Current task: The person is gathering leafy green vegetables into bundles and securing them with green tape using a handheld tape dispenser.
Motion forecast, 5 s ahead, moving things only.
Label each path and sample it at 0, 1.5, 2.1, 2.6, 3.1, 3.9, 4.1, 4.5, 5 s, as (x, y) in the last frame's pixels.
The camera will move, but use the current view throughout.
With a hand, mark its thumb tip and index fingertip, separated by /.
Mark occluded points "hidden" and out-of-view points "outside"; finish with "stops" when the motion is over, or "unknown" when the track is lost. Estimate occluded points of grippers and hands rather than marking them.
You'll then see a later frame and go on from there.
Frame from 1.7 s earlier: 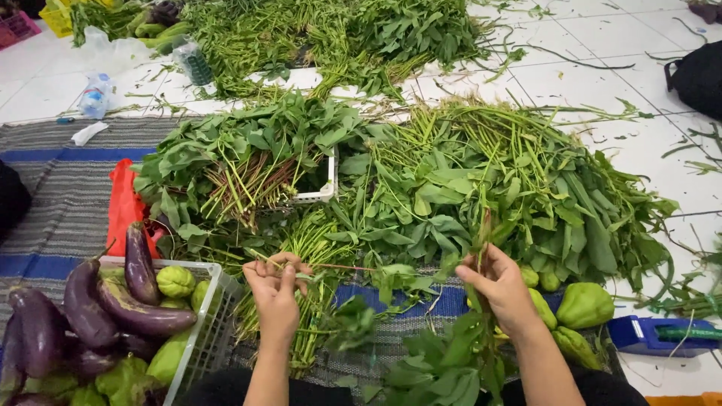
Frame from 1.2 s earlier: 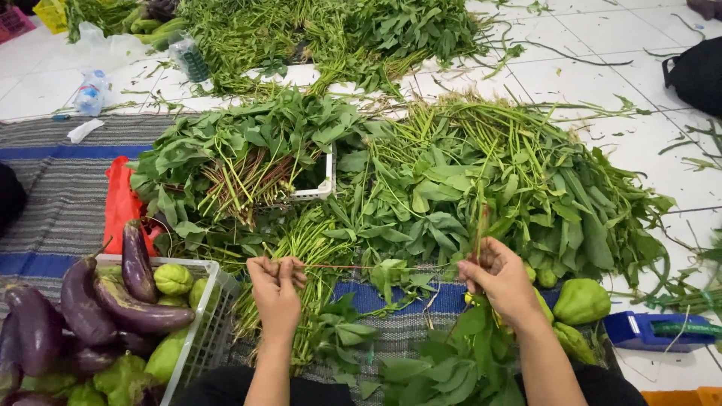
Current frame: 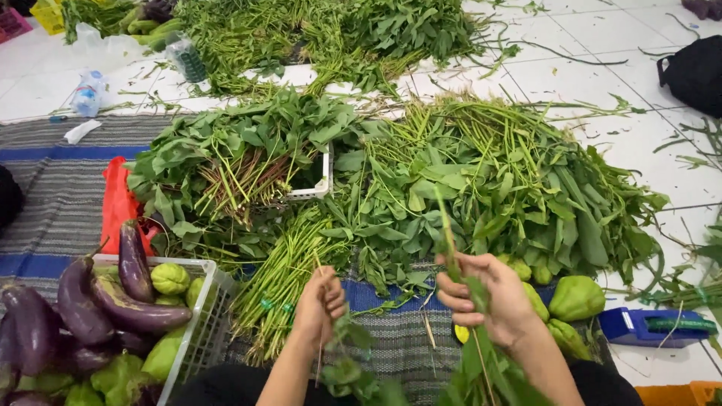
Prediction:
bunch of leafy greens with reddish stems: (478, 336) (387, 338) (402, 348) (424, 355) (404, 340) (419, 344) (403, 345) (396, 346) (395, 340)
single green leaf: hidden (445, 272) (468, 247) (454, 269) (437, 274) stops
left hand: (329, 274)/(334, 277) (356, 277)/(374, 284) (408, 305)/(402, 291) (413, 350)/(410, 322) (387, 334)/(380, 292) (380, 301)/(384, 294) (399, 320)/(386, 296) (385, 316)/(392, 306) (370, 321)/(371, 309)
right hand: (462, 254)/(438, 259) (457, 277)/(458, 263) (479, 255)/(482, 254) (468, 271)/(471, 262) (452, 281)/(459, 263) (435, 319)/(426, 310) (402, 326)/(407, 314) (394, 335)/(405, 329) (397, 327)/(421, 327)

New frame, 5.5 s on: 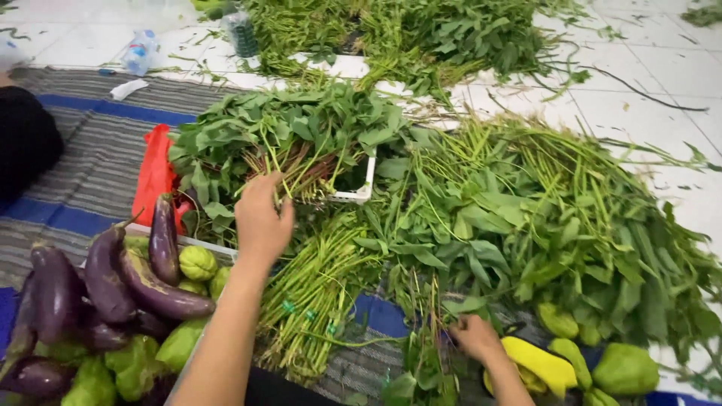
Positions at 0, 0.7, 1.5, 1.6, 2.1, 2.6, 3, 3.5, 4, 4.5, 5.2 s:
bunch of leafy greens with reddish stems: (429, 355) (441, 332) (440, 339) (439, 338) (440, 337) (435, 337) (434, 340) (433, 375) (433, 375) (418, 385) (417, 376)
green-stemmed leafy sprig: (276, 147) (273, 145) (300, 102) (310, 117) (317, 125) hidden hidden hidden hidden hidden hidden
thick-stemmed sprig with broad leaves: hidden hidden hidden hidden hidden (299, 83) (247, 57) (504, 200) (615, 398) outside (399, 392)
left hand: (288, 206)/(281, 180) (279, 186)/(276, 189) (269, 177)/(282, 178) (273, 181)/(285, 185) (285, 184)/(268, 173) (277, 169)/(283, 179) (278, 172)/(286, 173) (389, 288)/(387, 294) (405, 328)/(393, 294) (418, 345)/(410, 345) (410, 336)/(407, 342)
right hand: (453, 328)/(461, 337) (462, 327)/(470, 338) (463, 329)/(468, 341) (462, 329)/(468, 342) (462, 327)/(469, 338) (458, 328)/(464, 338) (459, 326)/(461, 336) (466, 302)/(465, 310) (500, 324)/(462, 319) (427, 369)/(435, 314) (445, 314)/(448, 320)

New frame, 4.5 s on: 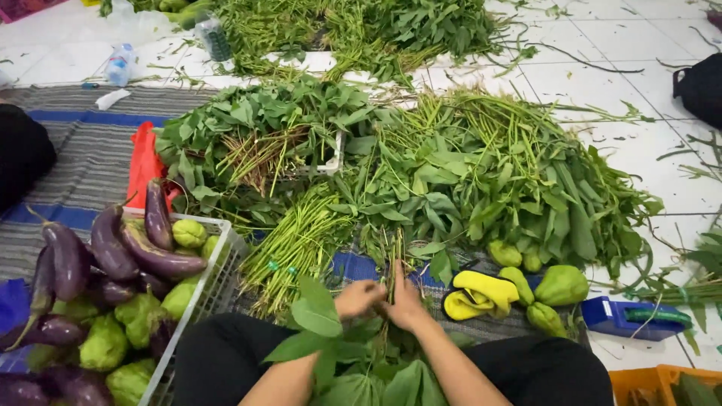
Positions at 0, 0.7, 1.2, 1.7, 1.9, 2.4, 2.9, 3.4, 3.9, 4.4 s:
bunch of leafy greens with reddish stems: (389, 327) (391, 324) (391, 319) (410, 315) (416, 318) (408, 318) (435, 312) (386, 335) (407, 331) (399, 328)
thick-stemmed sprig with broad leaves: (344, 350) (372, 332) (373, 308) (399, 310) (381, 299) hidden hidden hidden hidden hidden
long curved bare green stem: (341, 299) (341, 299) (341, 299) (341, 299) (341, 299) (341, 299) (341, 299) (350, 298) (359, 297) (343, 277)
left hand: (384, 289)/(381, 294) (379, 285)/(378, 293) (389, 268)/(394, 265) (407, 298)/(405, 283) (389, 283)/(391, 286) (390, 277)/(379, 287) (409, 290)/(425, 308) (366, 302)/(368, 281) (349, 301)/(349, 301) (328, 272)/(327, 265)
right hand: (389, 304)/(396, 261) (407, 263)/(412, 272) (414, 247)/(392, 255) (414, 249)/(409, 250) (419, 248)/(412, 252) (407, 253)/(407, 258) (429, 236)/(420, 243) (376, 291)/(391, 278) (401, 284)/(403, 259) (390, 284)/(397, 265)

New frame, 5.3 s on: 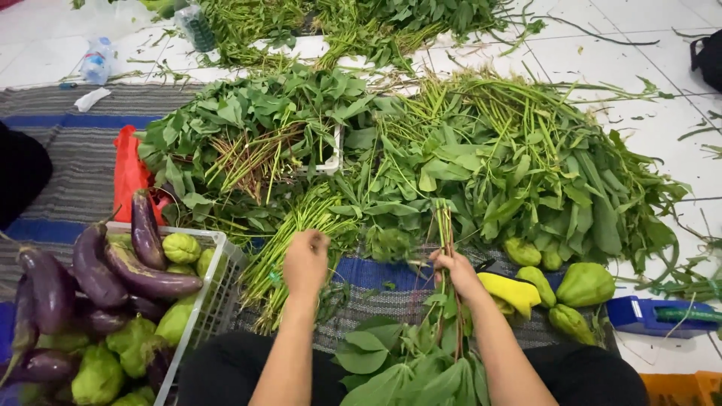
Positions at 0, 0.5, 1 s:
bunch of leafy greens with reddish stems: (440, 333) (414, 344) (412, 342)
long curved bare green stem: (322, 254) (227, 245) (159, 246)
left hand: (321, 242)/(323, 241) (212, 236)/(221, 233) (166, 255)/(166, 254)
right hand: (435, 262)/(431, 259) (400, 300)/(409, 283) (400, 308)/(415, 280)

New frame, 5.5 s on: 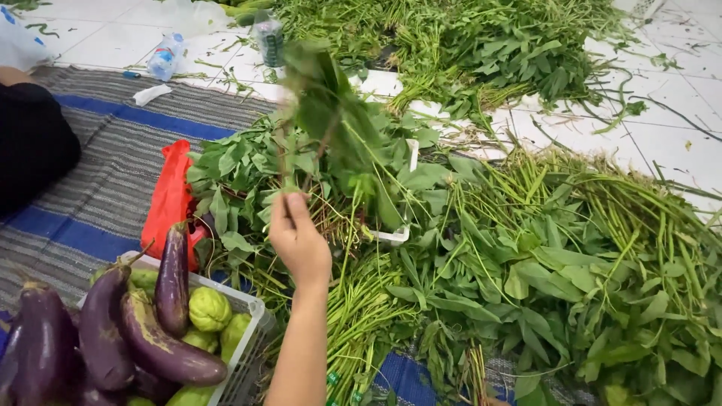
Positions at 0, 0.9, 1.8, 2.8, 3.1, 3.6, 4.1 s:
bunch of leafy greens with reddish stems: hidden (464, 381) hidden hidden outside outside outside
branching leafy sprig: (322, 124) (364, 95) (559, 347) outside outside hidden hidden
left hand: (293, 197)/(311, 199) (400, 280)/(410, 301) outside (460, 399)/outside outside outside outside

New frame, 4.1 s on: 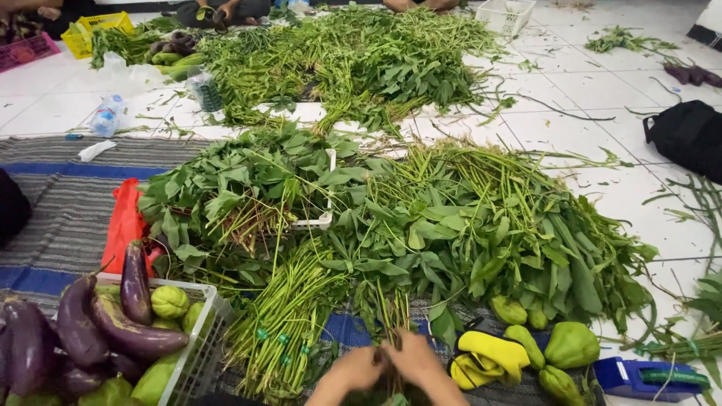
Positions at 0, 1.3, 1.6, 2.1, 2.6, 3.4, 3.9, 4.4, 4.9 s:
bunch of leafy greens with reddish stems: (395, 361) (402, 362) (401, 358) (397, 348) (397, 346) (401, 345) (393, 357) (399, 364) (399, 364)
pale-stemmed leafy sprig: hidden hidden hidden (281, 198) (274, 201) (376, 246) (375, 238) (381, 300) (386, 362)
left hand: (384, 362)/(374, 372) (390, 393)/(384, 385) (383, 382)/(380, 375) (324, 298)/(325, 284) (266, 257)/(269, 256) (318, 252)/(320, 247) (331, 261)/(335, 258) (304, 254)/(317, 252) (375, 300)/(379, 310)
right hand: (385, 344)/(398, 327) (396, 349)/(410, 326) (397, 348)/(406, 328) (391, 346)/(407, 320) (393, 346)/(400, 332) (397, 348)/(412, 323) (394, 315)/(407, 310) (382, 308)/(381, 308) (395, 382)/(391, 384)

